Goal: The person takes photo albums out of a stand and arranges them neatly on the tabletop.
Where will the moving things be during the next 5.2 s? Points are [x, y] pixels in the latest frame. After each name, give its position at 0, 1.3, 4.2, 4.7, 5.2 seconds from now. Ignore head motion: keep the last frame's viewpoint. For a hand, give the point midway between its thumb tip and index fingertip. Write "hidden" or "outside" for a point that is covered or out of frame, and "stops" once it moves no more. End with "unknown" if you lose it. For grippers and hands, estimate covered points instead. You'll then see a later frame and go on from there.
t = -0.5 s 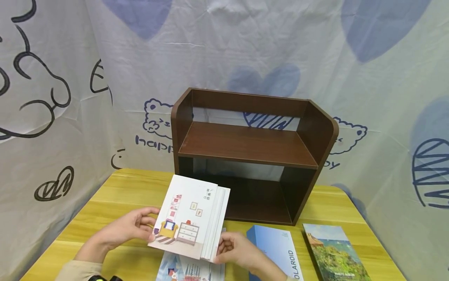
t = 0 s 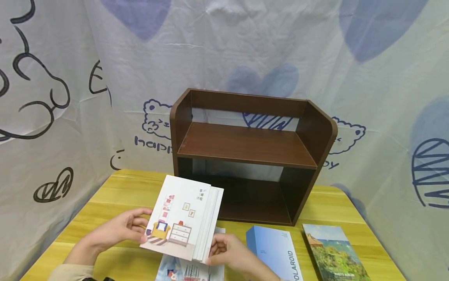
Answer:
white photo album with yellow armchair illustration: [182, 219] [152, 217] [121, 233] [118, 236] [114, 240]
left hand: [154, 222] [123, 221] [92, 235] unknown
right hand: [206, 252] [175, 248] [145, 247] [142, 252] [137, 262]

